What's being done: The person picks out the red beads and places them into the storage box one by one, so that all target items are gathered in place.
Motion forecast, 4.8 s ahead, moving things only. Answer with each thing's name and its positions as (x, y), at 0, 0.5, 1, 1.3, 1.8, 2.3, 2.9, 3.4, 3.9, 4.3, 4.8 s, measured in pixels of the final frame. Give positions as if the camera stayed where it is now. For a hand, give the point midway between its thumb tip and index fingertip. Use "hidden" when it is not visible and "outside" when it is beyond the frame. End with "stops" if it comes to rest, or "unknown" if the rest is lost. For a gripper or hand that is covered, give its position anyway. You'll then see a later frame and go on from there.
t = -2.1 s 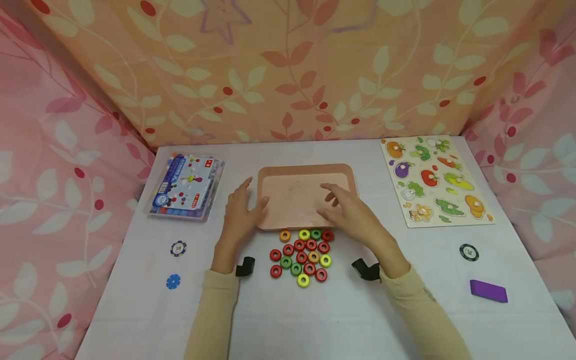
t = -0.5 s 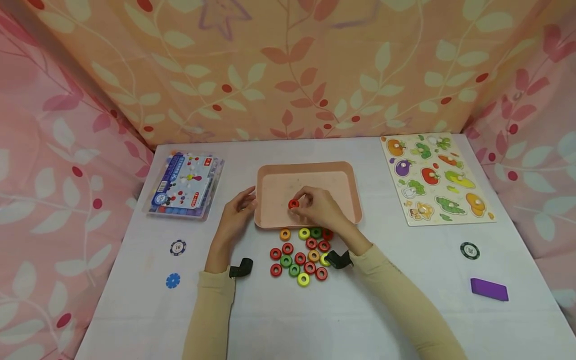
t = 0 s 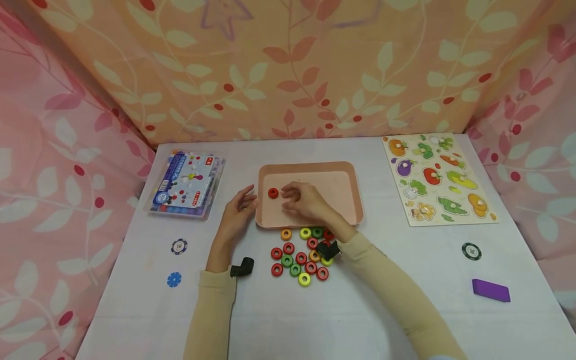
red ring bead: (288, 248) (288, 248) (289, 250) (288, 250) (288, 222) (286, 204) (279, 202) stops
red ring bead: (276, 253) (276, 253) (276, 253) (276, 253) (276, 253) (276, 253) (276, 253) (276, 253) (276, 252) (275, 249) (289, 208)
right hand: (282, 198) (296, 215) (283, 252) (283, 254) (284, 225) (289, 206) (290, 211) (276, 249) (273, 255) (271, 252) (286, 211)

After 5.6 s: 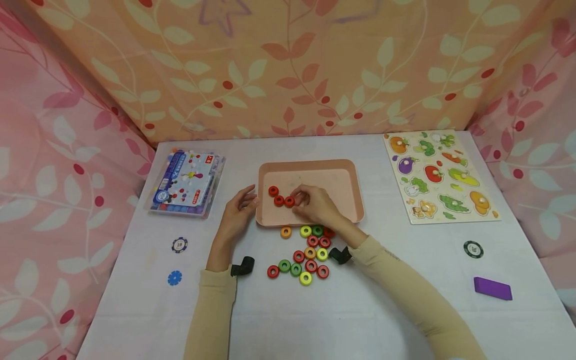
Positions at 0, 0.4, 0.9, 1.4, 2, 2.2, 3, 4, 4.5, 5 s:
red ring bead: (299, 256) (299, 256) (299, 256) (296, 246) (301, 203) (303, 203) (295, 201) stops
red ring bead: (273, 272) (273, 272) (273, 272) (273, 272) (273, 272) (273, 272) (273, 272) (272, 264) (293, 215) (308, 205)
right hand: (291, 204) (290, 222) (295, 257) (292, 250) (297, 206) (299, 206) (290, 218) (269, 268) (291, 218) (306, 206)

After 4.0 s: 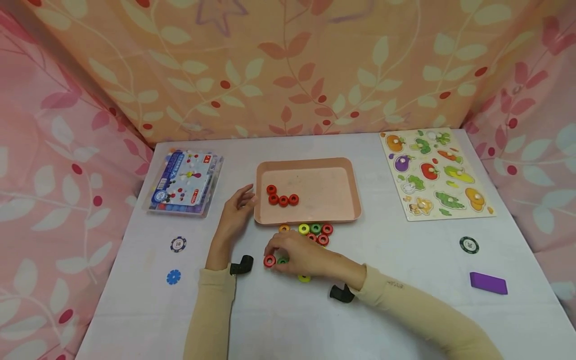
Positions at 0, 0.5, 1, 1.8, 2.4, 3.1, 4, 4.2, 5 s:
red ring bead: (270, 261) (290, 212) (305, 203) (304, 200) stops
red ring bead: (327, 229) (327, 229) (327, 229) (327, 229) (326, 230) (326, 238) (318, 203) (318, 200) (310, 193)
right hand: (268, 265) (289, 216) (303, 204) (305, 204) (323, 233) (326, 243) (317, 206) (317, 204) (312, 225)

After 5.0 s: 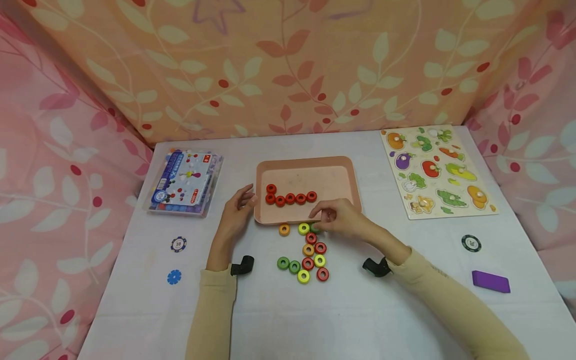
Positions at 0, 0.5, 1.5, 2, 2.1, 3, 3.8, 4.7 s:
red ring bead: (311, 238) (311, 238) (310, 209) (313, 200) (311, 200) stops
red ring bead: (320, 248) (320, 248) (320, 248) (320, 248) (320, 248) (320, 249) (321, 214) (318, 198)
right hand: (312, 224) (309, 240) (310, 212) (315, 202) (314, 202) (320, 246) (319, 217) (321, 202)

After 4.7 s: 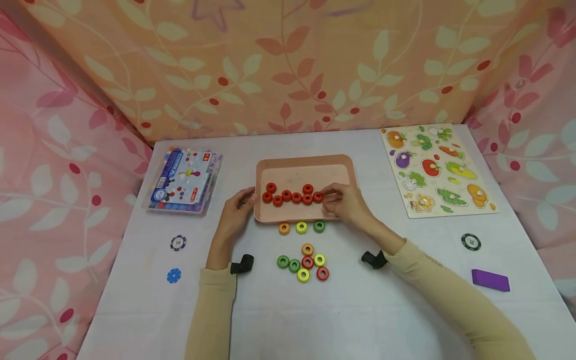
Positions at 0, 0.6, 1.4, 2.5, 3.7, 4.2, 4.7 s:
red ring bead: (308, 262) (308, 262) (306, 249) (319, 196) stops
red ring bead: (323, 273) (323, 273) (323, 273) (323, 273) (323, 273) (314, 266) (323, 202)
right hand: (321, 200) (304, 250) (302, 253) (324, 199) (319, 278) (312, 270) (320, 206)

